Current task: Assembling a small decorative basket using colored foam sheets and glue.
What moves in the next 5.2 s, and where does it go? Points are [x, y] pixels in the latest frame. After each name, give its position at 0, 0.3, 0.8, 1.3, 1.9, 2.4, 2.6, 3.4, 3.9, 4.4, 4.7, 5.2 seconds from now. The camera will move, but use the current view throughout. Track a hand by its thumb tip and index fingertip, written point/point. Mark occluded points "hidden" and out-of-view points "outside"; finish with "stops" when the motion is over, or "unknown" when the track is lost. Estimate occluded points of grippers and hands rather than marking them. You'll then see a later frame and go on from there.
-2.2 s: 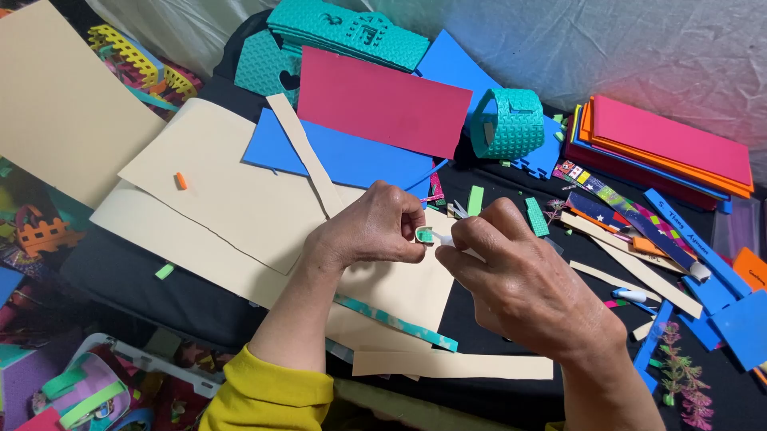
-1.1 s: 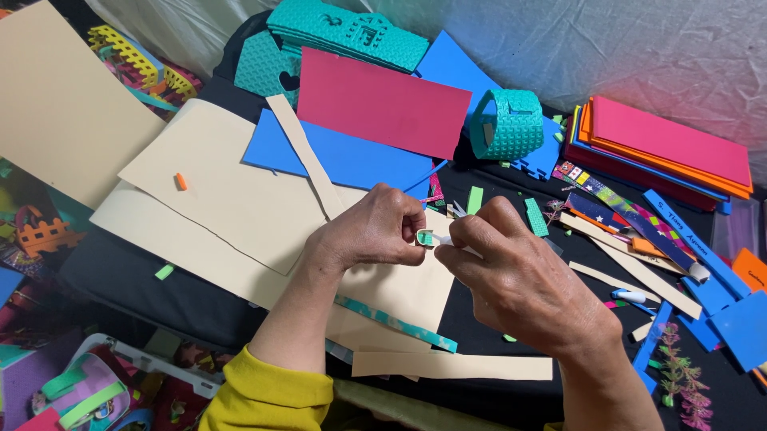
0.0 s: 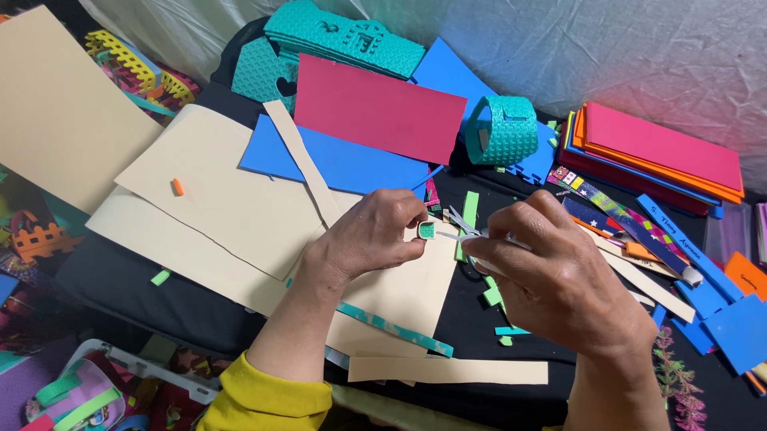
small green and beige foam piece: [427, 230] [437, 232] [443, 235] [445, 236] [424, 216] [386, 179] [385, 177] [390, 180] [387, 176] [389, 185] [420, 216] [407, 227]
white glue bottle: [501, 242] [509, 241] [509, 243] [511, 242] [578, 156] [549, 174] [520, 190] [519, 205] stops
blue foam strip with orange loop: [424, 180] [424, 180] [424, 180] [424, 180] [424, 180] [424, 180] [424, 180] [424, 180] [386, 207] [453, 153] [476, 173] [408, 212]
left hand: [417, 238]/[416, 225] [418, 233]/[420, 232] [424, 235]/[431, 232] [428, 232]/[437, 230] [419, 226]/[415, 213] [393, 187]/[379, 182] [397, 185]/[377, 180] [399, 185]/[382, 180] [398, 183]/[378, 177] [397, 202]/[386, 187] [416, 226]/[413, 214] [412, 244]/[406, 232]
right hand: [497, 242]/[466, 251] [500, 241]/[473, 255] [497, 242]/[472, 256] [499, 242]/[479, 251] [569, 157]/[567, 138] [537, 171]/[553, 139] [513, 196]/[537, 157] [511, 238]/[520, 230] [404, 225]/[407, 208] [457, 166]/[469, 149] [477, 172]/[496, 152] [433, 206]/[436, 192]

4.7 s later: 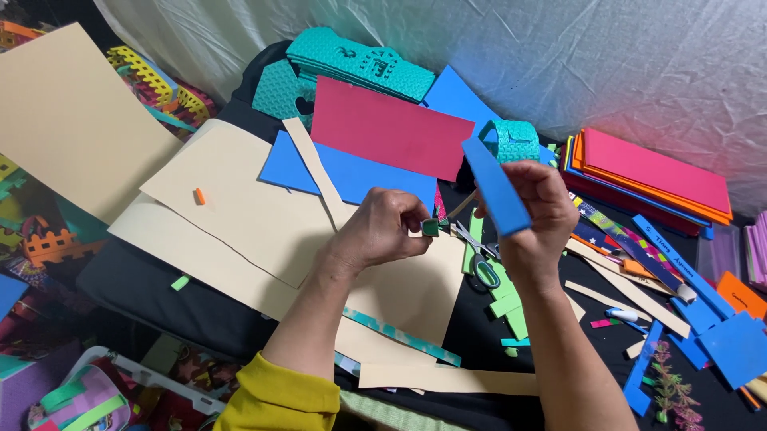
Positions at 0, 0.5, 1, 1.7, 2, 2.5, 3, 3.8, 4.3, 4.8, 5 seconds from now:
small green and beige foam piece: [431, 227] [420, 237] [431, 243] [430, 244] [429, 244] [430, 244] [431, 244] hidden hidden hidden hidden
blue foam strip with orange loop: [495, 186] [436, 218] [438, 219] [434, 222] [425, 222] [433, 232] [416, 253] [415, 252] [410, 251] stops
left hand: [428, 237]/[425, 225] [424, 253]/[419, 241] [424, 253]/[413, 247] [424, 256]/[412, 248] [442, 248]/[421, 248] [436, 262]/[417, 247] [431, 262]/[414, 248] [424, 257]/[415, 246] [414, 246]/[397, 242] [419, 244]/[402, 245] [417, 239]/[399, 241]
right hand: [488, 187]/[505, 169] [447, 217]/[451, 204] [435, 222]/[439, 213] [435, 225]/[437, 215] [433, 226]/[433, 214] [437, 231]/[432, 224] [480, 229]/[472, 221] [418, 289]/[419, 247] [396, 277]/[409, 246] [411, 271]/[406, 239] [414, 270]/[402, 237]

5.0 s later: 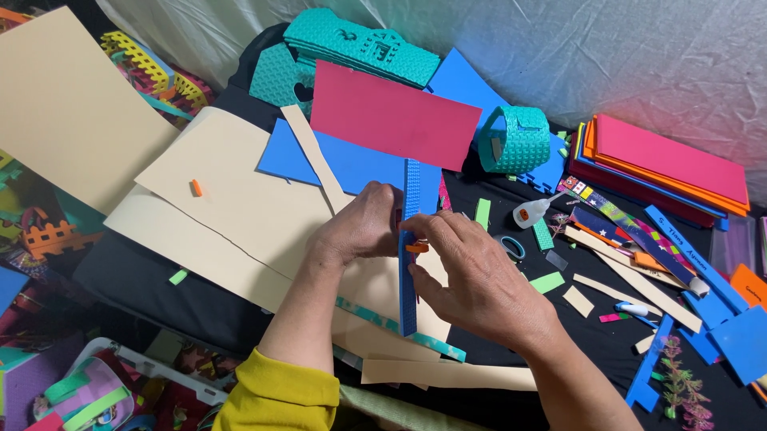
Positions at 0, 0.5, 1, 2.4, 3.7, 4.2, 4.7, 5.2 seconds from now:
small green and beige foam piece: hidden hidden hidden hidden [434, 226] [433, 227] [432, 227] [429, 242]
blue foam strip with orange loop: [409, 245] [410, 247] [420, 235] [422, 241] [478, 219] [471, 222] [500, 194] [499, 167]
left hand: [420, 232]/[401, 235] [418, 244]/[399, 234] [418, 244]/[416, 241] [427, 249]/[412, 234] [430, 245]/[428, 227] [430, 245]/[429, 227] [425, 244]/[425, 227] [418, 255]/[426, 237]
right hand: [417, 266]/[404, 231] [419, 247]/[406, 235] [434, 233]/[420, 225] [445, 243]/[415, 221] [463, 219]/[474, 177] [461, 228]/[468, 181] [478, 197]/[495, 154] [482, 185]/[495, 158]

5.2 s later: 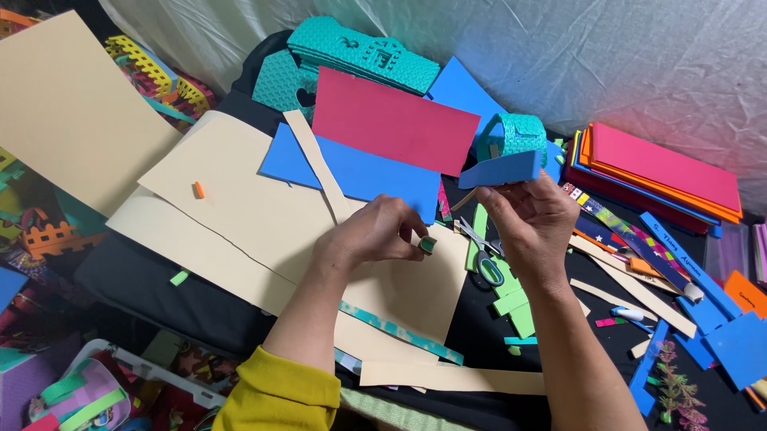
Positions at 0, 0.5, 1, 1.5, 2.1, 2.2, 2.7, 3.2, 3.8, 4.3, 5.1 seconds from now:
blue foam strip with orange loop: [497, 171] [479, 163] [452, 181] [430, 182] [429, 190] [427, 190] [429, 194] [428, 191] [423, 187] [432, 196] [431, 202]
left hand: [417, 257]/[425, 240] [406, 241]/[422, 226] [439, 223]/[437, 206] [439, 209]/[443, 168] [447, 210]/[446, 174] [445, 209]/[443, 177] [446, 213]/[444, 183] [445, 211]/[444, 187] [449, 208]/[448, 188] [436, 217]/[444, 182] [442, 222]/[447, 186]
right hand: [480, 189]/[493, 163] [466, 199]/[473, 174] [447, 204]/[453, 182] [441, 213]/[442, 177] [438, 218]/[440, 176] [436, 219]/[438, 176] [442, 219]/[441, 180] [439, 217]/[451, 186] [434, 211]/[443, 194] [435, 215]/[445, 209] [434, 224]/[437, 209]

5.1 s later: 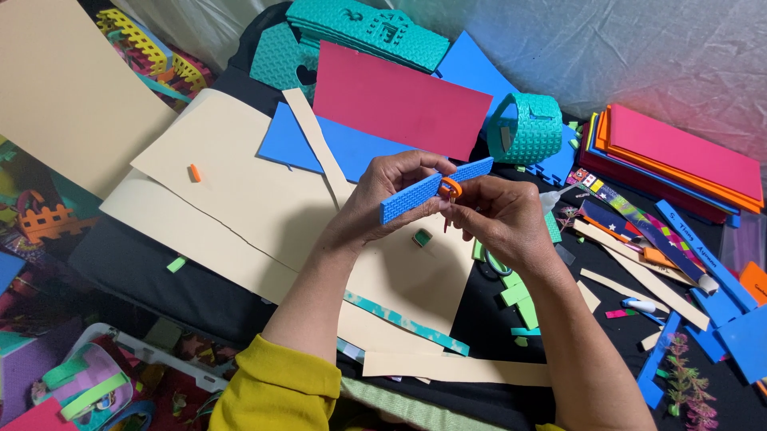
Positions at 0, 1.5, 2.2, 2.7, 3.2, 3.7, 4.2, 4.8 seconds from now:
small green and beige foam piece: [422, 237] [422, 237] [422, 237] [425, 236] [425, 237] [427, 235] [442, 215] [445, 210]
blue foam strip with orange loop: [437, 187] [428, 196] [421, 204] [420, 206] [421, 207] [420, 205] stops
left hand: [450, 209]/[455, 170] [441, 229]/[447, 192] [431, 238]/[438, 202] [429, 236]/[439, 202] [431, 235]/[439, 201] [432, 233]/[436, 199] [428, 232]/[434, 200] [428, 222]/[436, 195]
right hand: [440, 210]/[444, 194] [433, 216]/[435, 206] [436, 224]/[431, 216] [435, 223]/[434, 219] [437, 222]/[437, 221] [438, 225]/[443, 211] [463, 226]/[455, 185] [461, 228]/[458, 195]

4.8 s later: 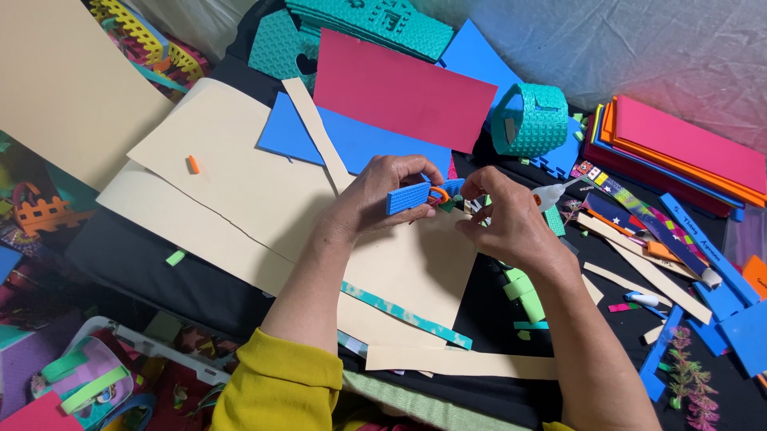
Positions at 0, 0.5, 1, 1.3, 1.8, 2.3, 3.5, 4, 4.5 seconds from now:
small green and beige foam piece: [451, 204] [446, 209] [444, 206] [439, 204] [450, 184] [451, 182] [439, 202] [441, 179] [447, 178]
blue foam strip with orange loop: [424, 194] [423, 194] [420, 181] [420, 177] [434, 157] [463, 136] [463, 160] [472, 149] [480, 195]
left hand: [433, 216]/[441, 188] [439, 213]/[437, 188] [431, 203]/[439, 170] [425, 197]/[445, 153] [422, 169]/[432, 159] [463, 184]/[467, 155] [434, 200]/[448, 160] [439, 167]/[438, 156] [446, 198]/[447, 162]
right hand: [465, 222]/[462, 189] [443, 219]/[451, 189] [437, 215]/[453, 184] [433, 210]/[453, 175] [442, 194]/[473, 160] [445, 189]/[486, 156] [473, 170]/[473, 159] [482, 170]/[477, 164] [486, 172]/[478, 162]

